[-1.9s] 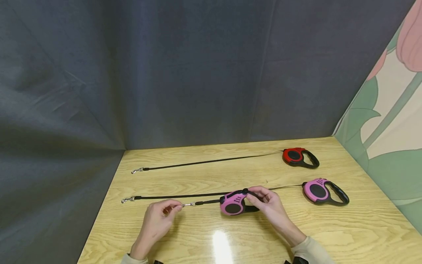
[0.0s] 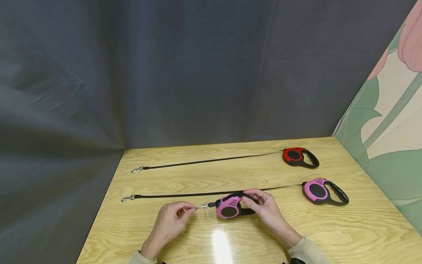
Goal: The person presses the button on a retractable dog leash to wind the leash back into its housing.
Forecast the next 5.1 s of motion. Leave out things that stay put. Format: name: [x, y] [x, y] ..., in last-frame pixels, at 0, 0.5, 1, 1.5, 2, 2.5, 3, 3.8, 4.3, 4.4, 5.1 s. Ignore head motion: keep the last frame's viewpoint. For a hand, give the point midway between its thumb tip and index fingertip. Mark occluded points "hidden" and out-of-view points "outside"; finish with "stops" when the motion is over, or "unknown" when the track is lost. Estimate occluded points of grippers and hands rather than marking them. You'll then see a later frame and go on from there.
pink retractable dog leash: [231, 207] [232, 200] [227, 200] [225, 199] [223, 209] [222, 215] stops
left hand: [200, 211] [211, 205] [221, 201] [217, 198] [218, 213] [218, 220] [210, 212] [163, 199] [145, 195] [142, 195] [137, 196]
right hand: [247, 196] [249, 189] [244, 188] [242, 199] [239, 210] [238, 216] [242, 211] [289, 183] [306, 179] [312, 179] [333, 180]

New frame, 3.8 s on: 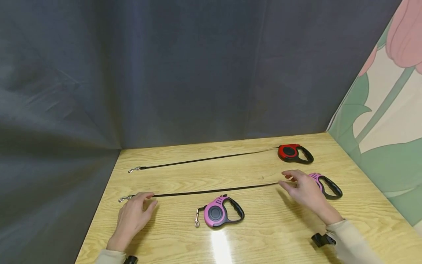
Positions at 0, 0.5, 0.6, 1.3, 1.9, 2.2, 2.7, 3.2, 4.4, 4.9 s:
pink retractable dog leash: [318, 183] [318, 183] [318, 183] [318, 183] [314, 185] [314, 184] [313, 179] [312, 174] stops
left hand: [161, 198] [143, 194] [140, 195] [135, 196] [129, 201] [129, 205] [128, 208] [128, 202] [115, 194] [112, 194]
right hand: [285, 178] [301, 175] [306, 174] [328, 175] [328, 178] [328, 177] [330, 171] [329, 164] [326, 169] [330, 169]

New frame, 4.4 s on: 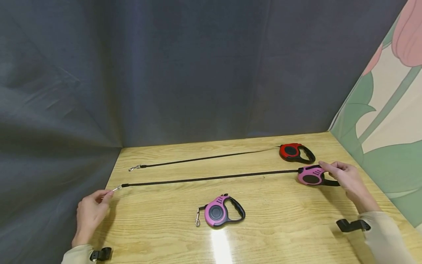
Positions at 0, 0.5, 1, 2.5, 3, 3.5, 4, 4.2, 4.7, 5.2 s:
pink retractable dog leash: [315, 175] [317, 177] [312, 174] [305, 175] [302, 176] [299, 175] [299, 176] [299, 176] [297, 177] [295, 178]
left hand: [115, 192] [113, 193] [117, 191] [123, 190] [124, 191] [124, 191] [127, 191] [128, 191] [130, 190] [132, 191]
right hand: [329, 170] [332, 170] [328, 164] [320, 166] [316, 167] [313, 167] [313, 166] [313, 168] [311, 168] [308, 168]

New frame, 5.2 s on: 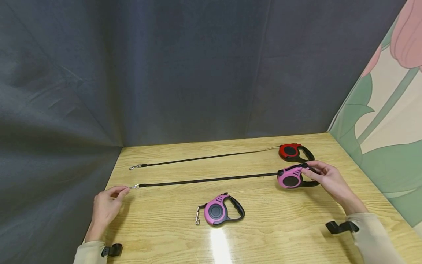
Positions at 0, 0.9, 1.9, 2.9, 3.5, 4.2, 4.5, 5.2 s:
pink retractable dog leash: [293, 177] [289, 179] [287, 179] [285, 181] [283, 180] [283, 182] [281, 181] [278, 182]
left hand: [133, 190] [136, 191] [139, 191] [142, 191] [144, 191] [147, 191] stops
right hand: [307, 168] [302, 170] [300, 170] [298, 172] [296, 171] [296, 172] [295, 171] [292, 172]

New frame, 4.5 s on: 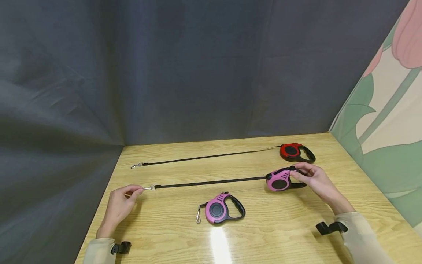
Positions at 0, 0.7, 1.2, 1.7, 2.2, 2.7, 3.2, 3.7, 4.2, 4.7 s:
pink retractable dog leash: [282, 180] [279, 181] [278, 181] [276, 181] [274, 182] [272, 182] [269, 182] [266, 182] [263, 182] [260, 183]
left hand: [148, 190] [151, 189] [150, 190] [152, 190] [154, 190] [156, 190] [158, 191] [161, 190] [164, 190] [166, 190]
right hand: [295, 171] [293, 171] [291, 172] [290, 172] [288, 172] [285, 172] [283, 172] [279, 173] [277, 173] [274, 173]

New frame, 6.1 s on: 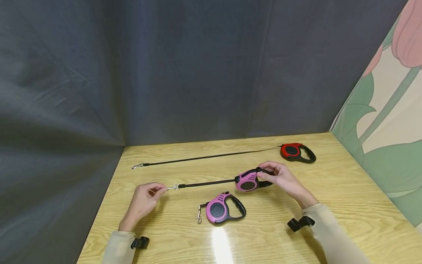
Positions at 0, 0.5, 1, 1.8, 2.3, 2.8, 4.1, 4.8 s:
pink retractable dog leash: [250, 181] [247, 182] [246, 183] [241, 184] [237, 185] [235, 184] [226, 185] [224, 183]
left hand: [171, 190] [173, 190] [175, 190] [178, 189] [182, 189] [185, 190] [194, 189] [195, 188]
right hand: [262, 173] [259, 174] [258, 174] [254, 176] [250, 176] [247, 176] [238, 177] [235, 175]

